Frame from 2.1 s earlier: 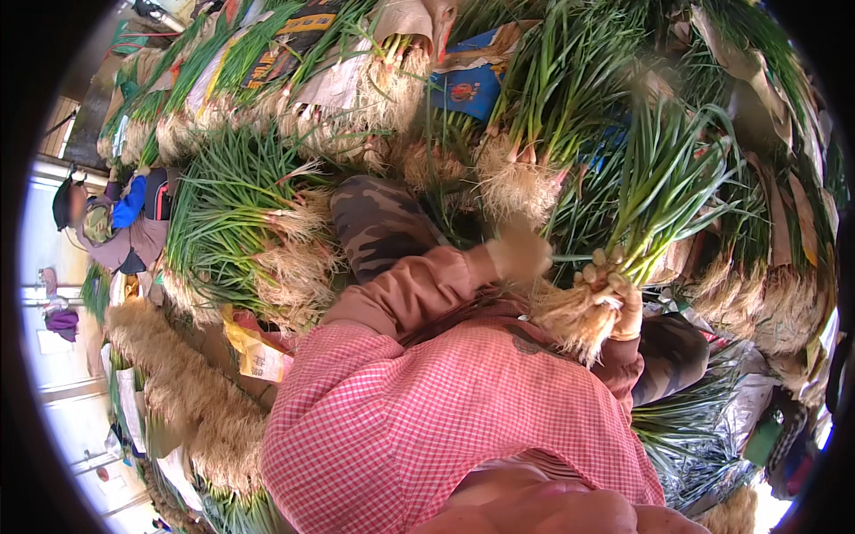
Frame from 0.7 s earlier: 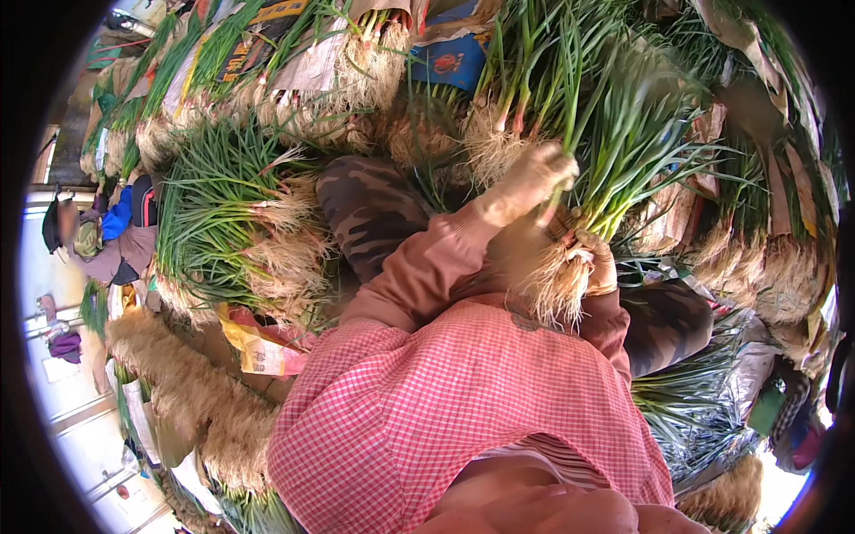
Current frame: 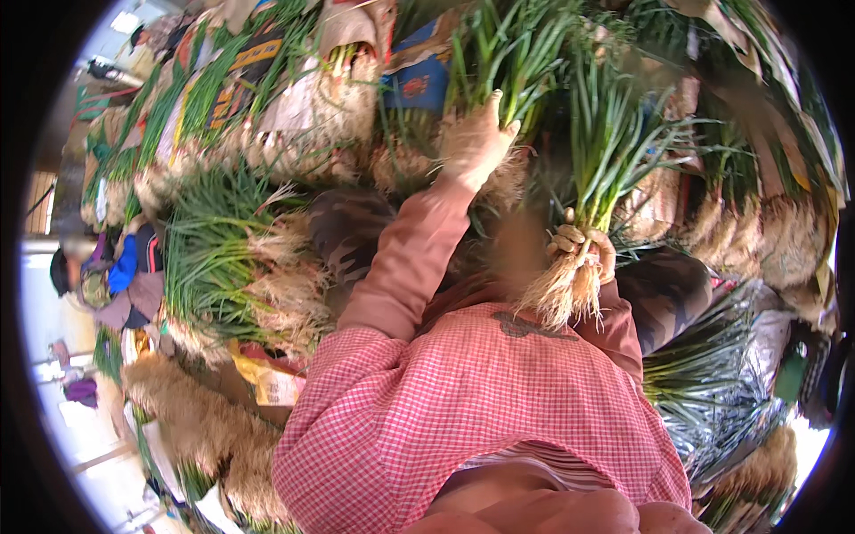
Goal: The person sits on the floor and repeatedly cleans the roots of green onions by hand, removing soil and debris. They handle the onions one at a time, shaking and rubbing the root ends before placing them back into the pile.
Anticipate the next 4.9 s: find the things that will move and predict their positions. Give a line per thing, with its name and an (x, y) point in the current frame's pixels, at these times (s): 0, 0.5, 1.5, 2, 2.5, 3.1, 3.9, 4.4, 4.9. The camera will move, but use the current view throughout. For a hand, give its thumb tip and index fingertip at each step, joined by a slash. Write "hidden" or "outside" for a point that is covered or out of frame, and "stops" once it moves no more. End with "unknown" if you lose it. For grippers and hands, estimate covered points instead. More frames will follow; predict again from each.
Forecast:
large bunch of green onions: (594, 200) (582, 201) (596, 208) (591, 194) (602, 192) (611, 199) (602, 211) (611, 218) (632, 204)
single green onion: hidden hidden hidden hidden hidden (545, 133) (523, 173) (578, 183) hidden
left hand: (505, 123)/(491, 91) (548, 205)/(532, 206) (562, 222)/(559, 227) (313, 159)/(317, 158) (466, 115)/(440, 104) (559, 163)/(552, 180) (485, 177)/(491, 194) (581, 207)/(568, 214) (503, 121)/(484, 119)
right hand: (594, 233)/(571, 216) (574, 241)/(559, 226) (598, 258)/(581, 237) (574, 236)/(563, 219) (597, 232)/(581, 215) (586, 242)/(577, 228) (603, 247)/(579, 220) (605, 258)/(587, 236) (636, 244)/(606, 212)

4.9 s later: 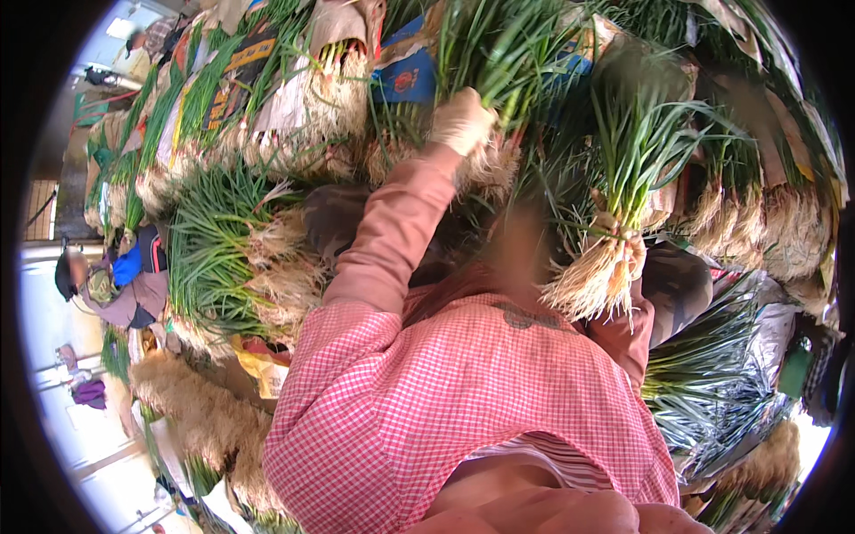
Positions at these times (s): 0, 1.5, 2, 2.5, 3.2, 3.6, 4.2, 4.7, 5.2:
large bunch of green onions: (625, 194) (645, 205) (597, 187) (621, 195) (596, 195) (589, 197) (613, 189) (611, 190) (610, 195)
single green onion: hidden hidden hidden (478, 88) (538, 125) (556, 179) hidden hidden hidden
few thin green onions: hidden hidden hidden hidden hidden hidden (472, 78) (345, 90) (413, 92)
left hand: (494, 112)/(475, 110) (535, 234)/(519, 228) (563, 198)/(560, 185) (492, 127)/(485, 130) (533, 146)/(525, 163) (557, 210)/(546, 213) (501, 105)/(483, 113) (360, 110)/(367, 108) (426, 109)/(429, 111)
right hand: (630, 234)/(599, 202) (643, 246)/(623, 203) (592, 234)/(579, 225) (635, 244)/(608, 211) (600, 242)/(578, 217) (579, 243)/(562, 239) (617, 229)/(576, 199) (614, 228)/(584, 206) (601, 243)/(582, 227)

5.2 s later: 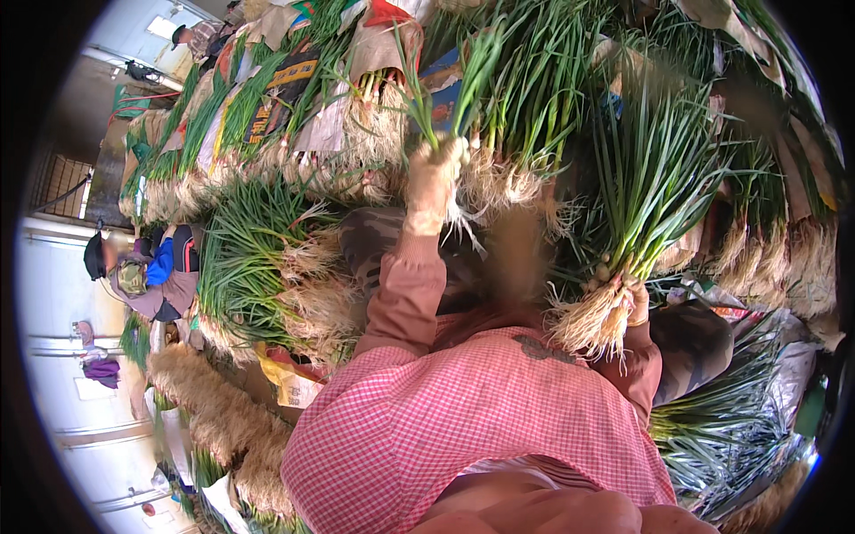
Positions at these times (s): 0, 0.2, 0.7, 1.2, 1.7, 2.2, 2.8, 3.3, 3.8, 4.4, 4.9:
large bunch of green onions: (637, 234) (632, 230) (632, 228) (711, 197) (699, 225) (682, 224) (675, 221) (706, 215) (661, 216) (672, 221) (641, 228)
few thin green onions: (448, 127) (447, 148) (239, 209) hidden hidden hidden hidden hidden hidden hidden hidden
few leafy green onions: hidden hidden hidden (453, 126) (464, 110) (467, 144) (434, 173) hidden hidden hidden hidden
thick green onion: hidden hidden hidden hidden hidden hidden hidden hidden (605, 162) (573, 136) (610, 216)
left hand: (460, 145)/(463, 147) (466, 163)/(464, 160) (248, 222)/(252, 213) (481, 167)/(470, 152) (485, 128)/(477, 119) (482, 167)/(488, 148) (448, 187)/(446, 187) (532, 220)/(526, 208) (588, 173)/(575, 175) (590, 143)/(587, 141) (597, 217)/(601, 227)
right hand: (626, 282)/(608, 265) (620, 281)/(604, 266) (623, 281)/(606, 266) (710, 255)/(679, 215) (695, 266)/(670, 240) (678, 266)/(653, 238) (671, 270)/(646, 241) (700, 270)/(675, 226) (661, 263)/(636, 241) (657, 258)/(639, 229) (636, 273)/(616, 256)

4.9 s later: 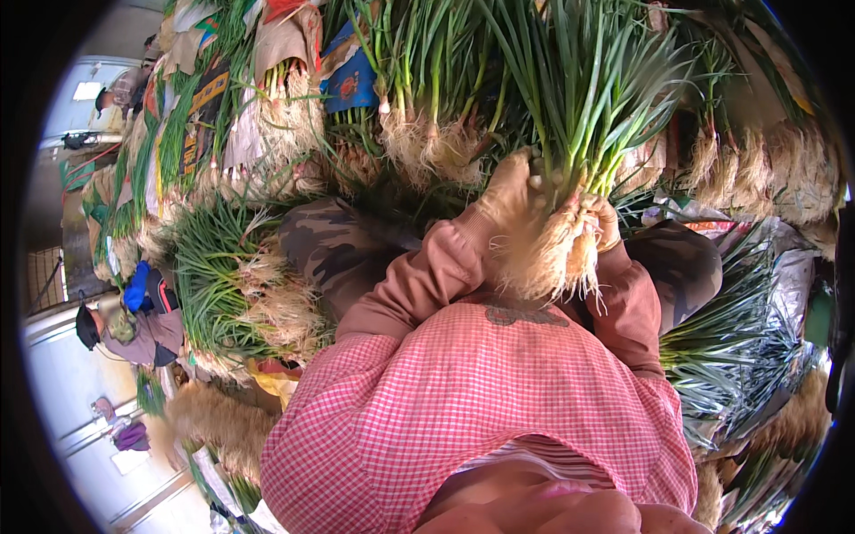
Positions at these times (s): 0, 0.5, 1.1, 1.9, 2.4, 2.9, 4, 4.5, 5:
large bunch of green onions: (588, 154) (591, 157) (575, 157) (600, 153) (584, 159) (676, 210) (660, 368) (665, 364) (680, 376)
left hand: (535, 151)/(542, 161) (553, 224)/(541, 198) (530, 203)/(525, 193) (482, 110)/(482, 104) (537, 149)/(542, 154) (490, 203)/(486, 181) (478, 169)/(488, 179) (408, 95)/(393, 97) (414, 69)/(414, 68)
right hand: (591, 204)/(565, 190) (598, 201)/(573, 188) (585, 196)/(567, 202) (607, 193)/(562, 164) (589, 203)/(571, 199) (691, 255)/(649, 214) (626, 365)/(623, 379) (630, 369)/(624, 385) (668, 371)/(667, 389)

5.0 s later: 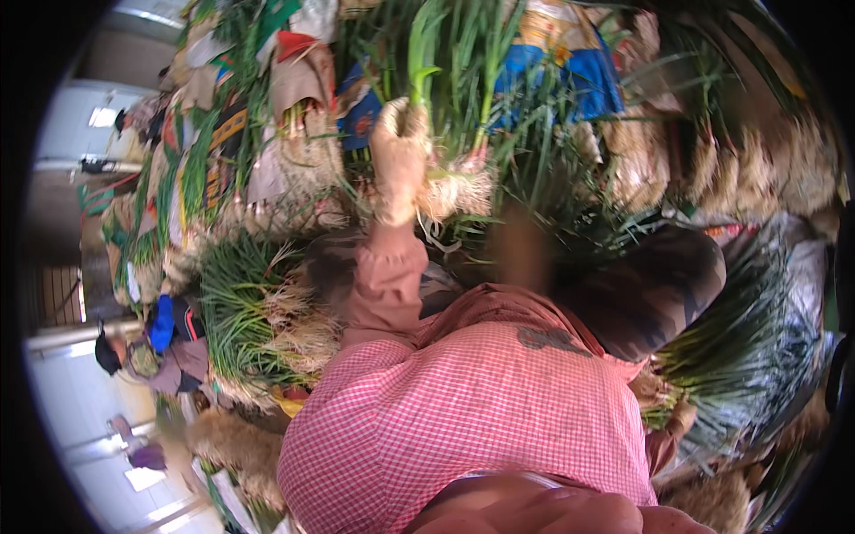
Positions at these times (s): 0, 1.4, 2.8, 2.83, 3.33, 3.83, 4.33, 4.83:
small bunch of green onions: (418, 93) (583, 161) (550, 187) (552, 185) (622, 128) (607, 135) (612, 161) (623, 175)
single green onion: hidden hidden hidden hidden (399, 105) (418, 73) (504, 131) (554, 147)
left hand: (423, 109)/(424, 107) (499, 226)/(499, 230) (558, 207)/(566, 208) (559, 213)/(561, 214) (415, 123)/(406, 123) (425, 94)/(412, 90) (503, 153)/(490, 146) (555, 187)/(561, 185)
right hand: (689, 383)/(689, 401) (660, 180)/(659, 162) (570, 216)/(576, 242) (571, 216)/(577, 241) (628, 206)/(621, 240) (615, 197)/(611, 231) (622, 207)/(617, 236) (611, 220)/(605, 226)

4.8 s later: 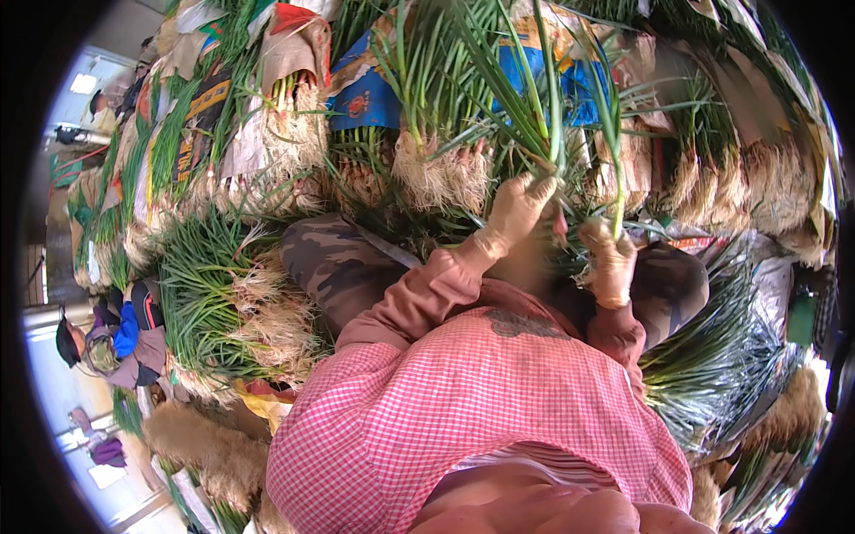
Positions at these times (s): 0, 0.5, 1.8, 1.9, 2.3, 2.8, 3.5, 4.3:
small bunch of green onions: (619, 180) (578, 190) (579, 194) (580, 193) (616, 168) (603, 163) (560, 196) (565, 200)
single green onion: (553, 147) (549, 179) hidden hidden hidden hidden hidden hidden
single green onion: hidden hidden hidden hidden hidden (452, 114) (525, 188) hidden
left hand: (551, 185)/(555, 184) (539, 189)/(554, 198) (562, 211)/(549, 221) (562, 208)/(549, 219) (490, 188)/(477, 185) (457, 129)/(461, 128) (516, 193)/(521, 198) (524, 208)/(522, 225)
right hand: (604, 221)/(597, 225) (550, 232)/(557, 222) (565, 242)/(561, 254) (568, 238)/(565, 252) (607, 228)/(589, 218) (587, 219)/(580, 229) (534, 245)/(539, 242) (566, 245)/(546, 246)

